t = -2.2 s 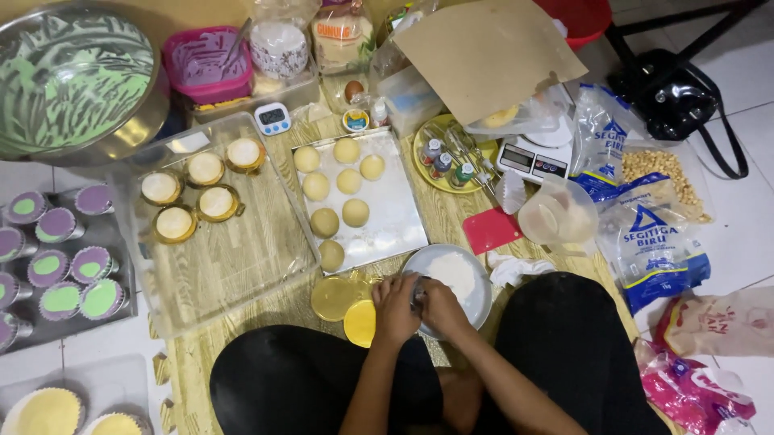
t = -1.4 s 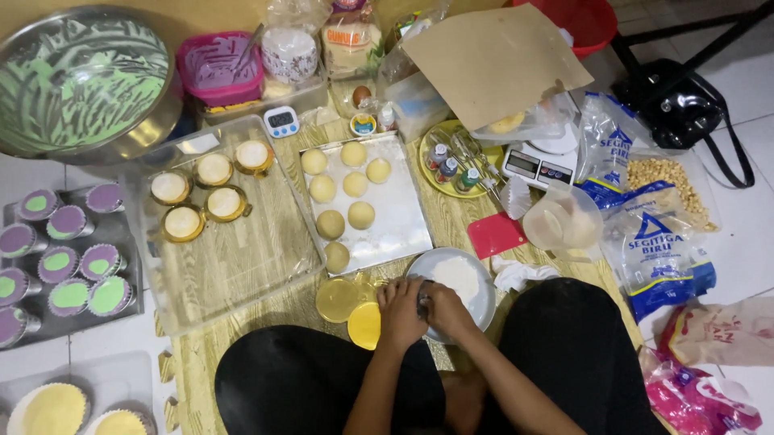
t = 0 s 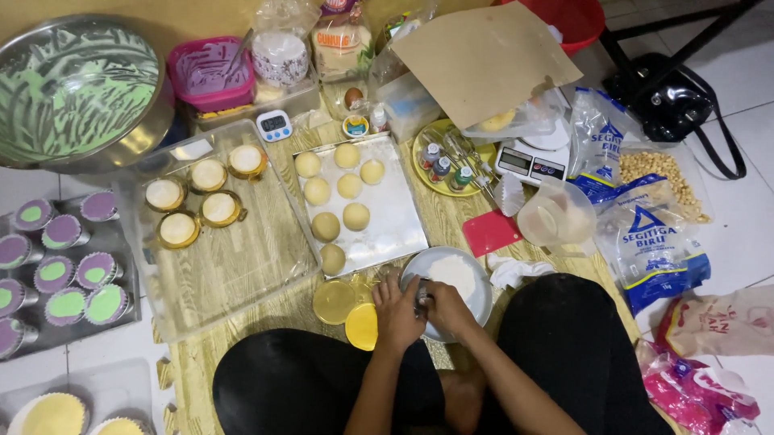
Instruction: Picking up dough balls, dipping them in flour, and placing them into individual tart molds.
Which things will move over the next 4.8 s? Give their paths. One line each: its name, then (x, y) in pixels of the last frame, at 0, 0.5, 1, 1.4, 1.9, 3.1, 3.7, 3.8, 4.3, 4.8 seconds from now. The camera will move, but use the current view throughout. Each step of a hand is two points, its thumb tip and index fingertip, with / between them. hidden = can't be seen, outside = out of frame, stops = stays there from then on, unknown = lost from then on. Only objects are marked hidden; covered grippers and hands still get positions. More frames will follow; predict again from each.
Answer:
small metal dough press: (422, 295) (422, 296) (421, 296) (422, 297) (421, 296) (421, 295) (465, 267) (445, 278) (423, 297) (420, 298)
right hand: (424, 300)/(417, 298) (423, 298)/(417, 294) (423, 299)/(417, 294) (424, 299)/(418, 295) (421, 300)/(414, 294) (423, 299)/(416, 292) (468, 266)/(464, 258) (448, 281)/(441, 272) (427, 300)/(421, 298) (423, 298)/(418, 296)

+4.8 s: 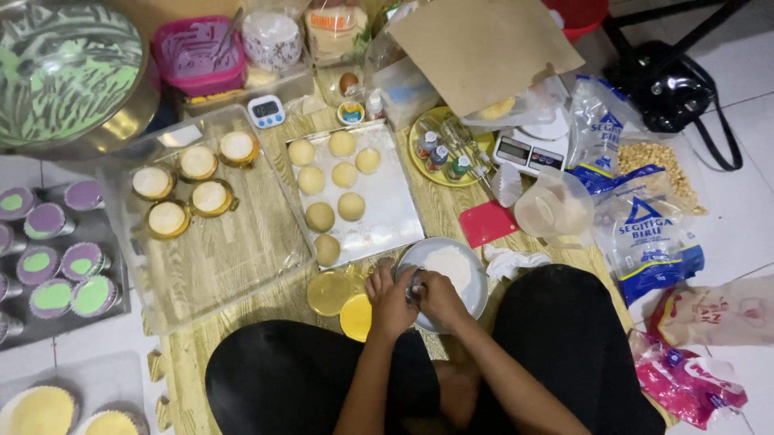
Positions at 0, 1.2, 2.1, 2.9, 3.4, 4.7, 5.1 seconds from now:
metal ring mold: (414, 288) (372, 265) (372, 265) (377, 270) stops
small metal dough press: (416, 288) (435, 288) (438, 296) (416, 286) (416, 288) (442, 317) (442, 314)
left hand: (416, 305)/(414, 269) (390, 277)/(359, 254) (386, 283)/(359, 255) (386, 289)/(363, 257) (389, 291)/(367, 259) (356, 292)/(353, 272) (356, 303)/(343, 292)
right hand: (418, 288)/(414, 286) (429, 295)/(427, 273) (445, 301)/(443, 293) (416, 290)/(411, 285) (416, 291)/(411, 284) (445, 316)/(442, 313) (421, 297)/(420, 270)

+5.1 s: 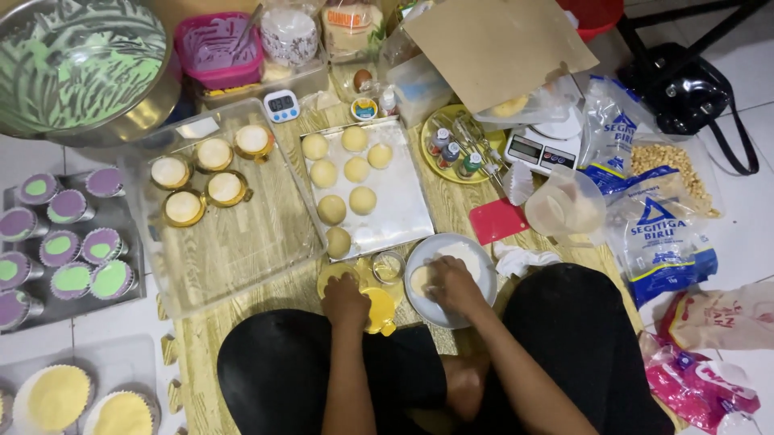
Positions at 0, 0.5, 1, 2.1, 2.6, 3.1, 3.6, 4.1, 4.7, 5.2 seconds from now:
small metal dough press: (449, 309) (450, 305) (451, 301) hidden hidden (449, 296) (454, 261) (412, 273) (413, 274) (443, 260)
pale dough ball: (422, 280) (423, 283) (433, 275) (417, 286) (417, 281) (405, 273) (394, 265) (407, 272) (408, 272) (401, 271)
round gold tart base: (377, 308) (378, 310) (384, 275) (415, 286) (416, 284) (405, 274) (393, 267) (407, 272) (409, 272) (401, 272)
left hand: (363, 297)/(352, 286) (369, 303)/(357, 289) (382, 274)/(374, 257) (396, 269)/(411, 267) (397, 271)/(409, 270) (382, 260)/(396, 257) (368, 260)/(382, 255) (388, 263)/(401, 264) (389, 263)/(400, 266) (375, 264)/(390, 259)
right hand: (429, 292)/(429, 265) (426, 299)/(428, 269) (434, 282)/(432, 268) (419, 311)/(409, 264) (413, 304)/(412, 259) (451, 309)/(447, 291) (468, 261)/(465, 250) (422, 280)/(419, 270) (418, 282)/(415, 270) (453, 259)/(450, 253)

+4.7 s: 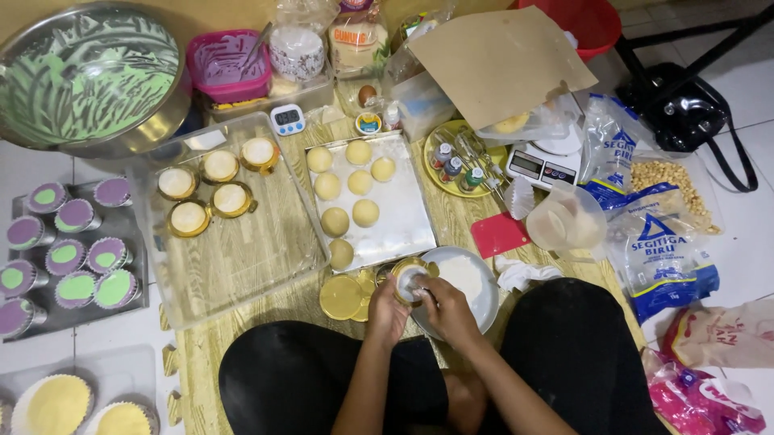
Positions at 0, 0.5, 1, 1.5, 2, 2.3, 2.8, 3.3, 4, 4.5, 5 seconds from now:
small metal dough press: (414, 284) (444, 270) (445, 289) (444, 299) (443, 309) stops
pale dough ball: (409, 282) (402, 280) (398, 278) (365, 273) (286, 232) (271, 213) (271, 184) stops
round gold tart base: (410, 282) (402, 282) (399, 279) (365, 275) (286, 234) (272, 216) (271, 186) stops
pale dough ball: (365, 213) (365, 213) (365, 213) (365, 213) (365, 213) (365, 213) (365, 213) (365, 213) (365, 212) (384, 220) (456, 274)
left hand: (390, 273)/(401, 276) (376, 274)/(391, 269) (371, 271)/(386, 265) (333, 262)/(345, 257) (255, 230)/(265, 224) (244, 216)/(255, 212) (242, 189)/(261, 194) (251, 199)/(252, 204) (314, 281)/(327, 255) (347, 249)/(353, 247) (378, 272)/(378, 264)
right hand: (419, 292)/(416, 280) (454, 270)/(450, 263) (443, 287)/(437, 274) (389, 271)/(387, 259) (309, 240)/(308, 225) (286, 224)/(288, 213) (279, 212)/(285, 203) (296, 229)/(294, 221) (365, 220)/(380, 196) (381, 233)/(391, 210) (470, 275)/(479, 252)

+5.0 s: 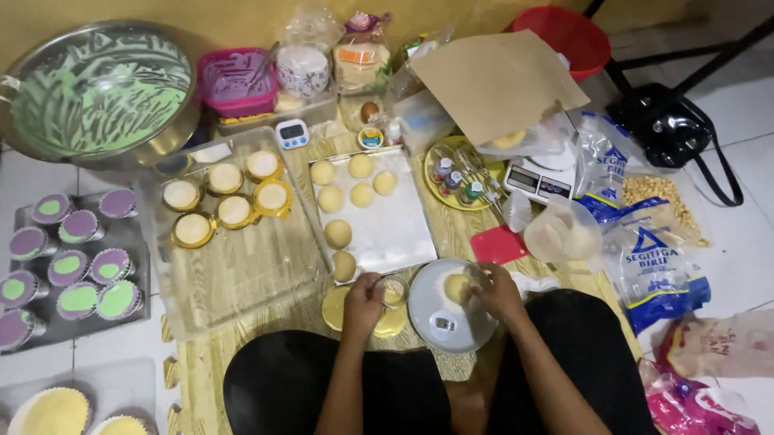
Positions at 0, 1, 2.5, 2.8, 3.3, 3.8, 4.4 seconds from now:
pale dough ball: (457, 288) (453, 288) (440, 291) (437, 292) (449, 287) stops
left hand: (380, 287)/(379, 278) (384, 302)/(381, 291) (389, 299)/(387, 291) stops
right hand: (470, 289)/(479, 266) (448, 300)/(454, 275) (457, 286)/(460, 277) (434, 302)/(446, 284) (447, 303)/(451, 278) (450, 295)/(455, 280) (449, 302)/(450, 275)

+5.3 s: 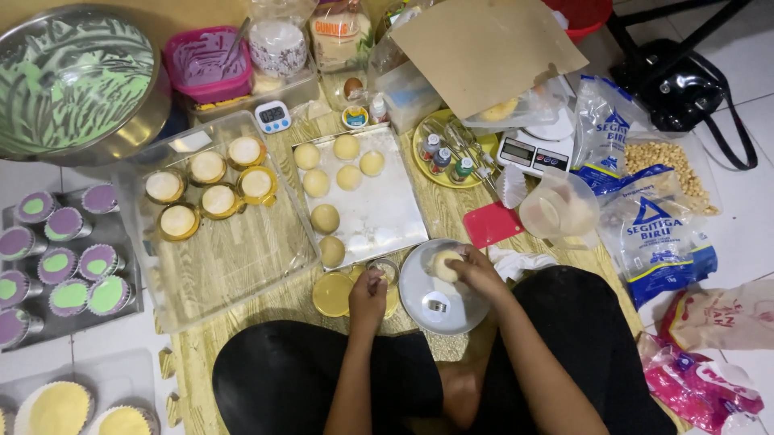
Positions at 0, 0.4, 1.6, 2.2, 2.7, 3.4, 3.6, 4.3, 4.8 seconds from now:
metal ring mold: (383, 272) (383, 272) (383, 272) (416, 280) (421, 279) (423, 276) (422, 279) stops
small metal dough press: (437, 306) (437, 306) (437, 306) (437, 306) (437, 306) (437, 306) (437, 306) (437, 306) (453, 279)
pale dough ball: (446, 266) (449, 270) (444, 265) (443, 260) (421, 278) (422, 276) (422, 278) stops
left hand: (383, 282)/(382, 274) (383, 281)/(383, 274) (380, 292)/(382, 285) (413, 295)/(412, 294) (410, 298)/(411, 290) (408, 292)/(403, 271) (405, 291)/(403, 273) (408, 300)/(408, 272) (415, 300)/(407, 273)
right hand: (448, 264)/(449, 255) (450, 249)/(444, 256) (443, 264)/(449, 252) (439, 259)/(445, 247) (438, 272)/(434, 257) (438, 273)/(433, 264) (435, 275)/(430, 266) (437, 291)/(436, 282) (456, 279)/(452, 270)

